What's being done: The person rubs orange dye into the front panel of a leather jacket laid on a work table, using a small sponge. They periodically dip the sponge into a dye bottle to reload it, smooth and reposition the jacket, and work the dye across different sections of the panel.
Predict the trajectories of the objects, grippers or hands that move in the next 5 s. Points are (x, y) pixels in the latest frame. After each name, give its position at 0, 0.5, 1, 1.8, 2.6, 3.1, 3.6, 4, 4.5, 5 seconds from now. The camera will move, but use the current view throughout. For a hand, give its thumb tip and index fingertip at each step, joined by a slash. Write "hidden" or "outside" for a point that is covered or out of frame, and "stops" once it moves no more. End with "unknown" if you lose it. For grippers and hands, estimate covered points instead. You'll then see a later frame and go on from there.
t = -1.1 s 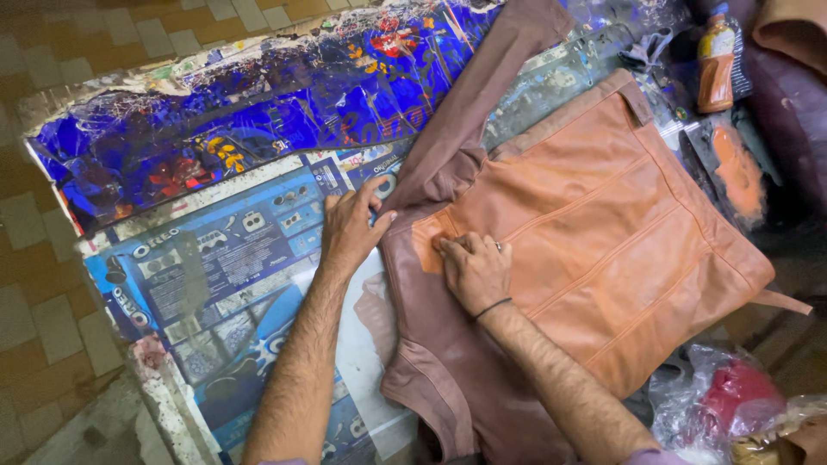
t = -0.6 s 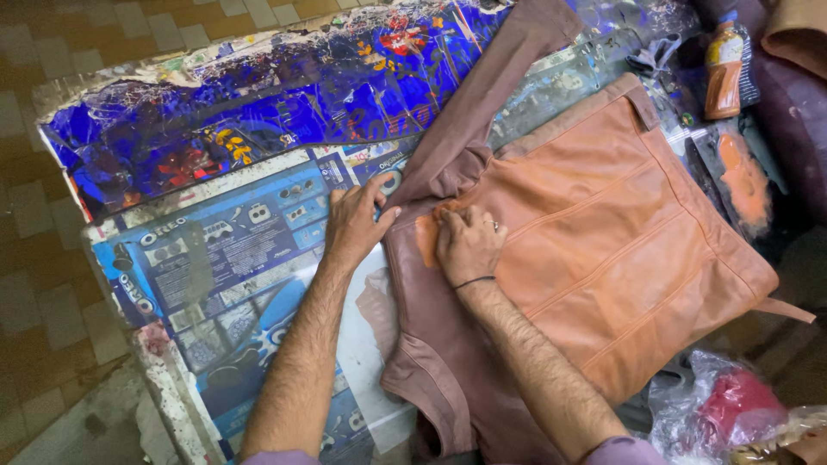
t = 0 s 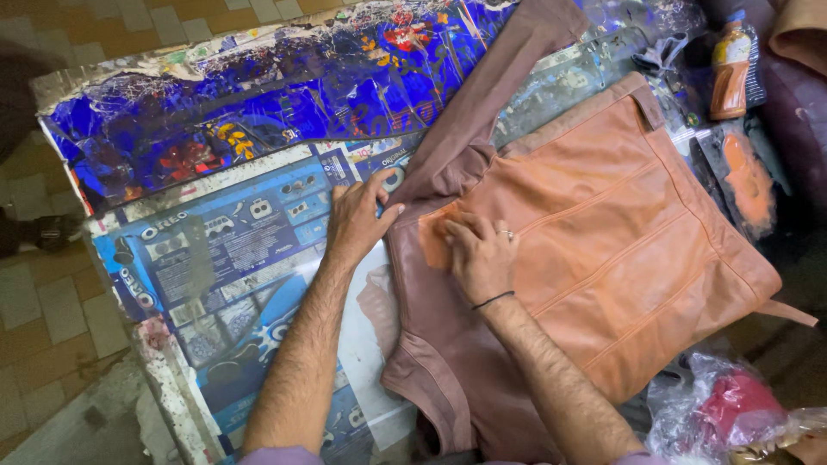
small orange dye sponge: (437, 236) (433, 222) (418, 225) (405, 221) (406, 233) (410, 266) (408, 276) (430, 304) (432, 296) (423, 323)
left hand: (402, 211)/(392, 173) (400, 212)/(389, 172) (403, 212)/(398, 175) (402, 207)/(396, 164) (406, 208)/(401, 169) (409, 206)/(403, 165) (409, 205)/(403, 166) (409, 204)/(404, 165) (431, 353)/(419, 349) (441, 359)/(431, 359)
right hand: (451, 243)/(444, 233) (425, 232)/(423, 223) (417, 240)/(409, 226) (405, 236)/(403, 223) (431, 248)/(409, 246) (432, 270)/(411, 272) (428, 276)/(411, 280) (457, 303)/(439, 308) (457, 302)/(432, 299) (450, 317)/(430, 319)

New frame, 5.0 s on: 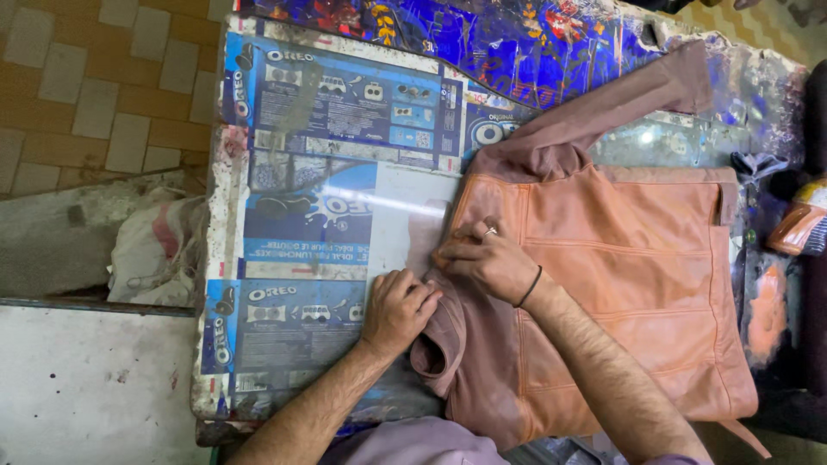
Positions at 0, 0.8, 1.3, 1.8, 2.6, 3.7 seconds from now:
small orange dye sponge: (443, 256) (445, 267) (460, 264) (491, 279) (452, 272) (463, 283)
right hand: (469, 263)/(451, 255) (467, 275)/(454, 273) (483, 282)/(468, 282) (503, 299)/(494, 289) (467, 290)/(449, 277) (477, 304)/(465, 285)

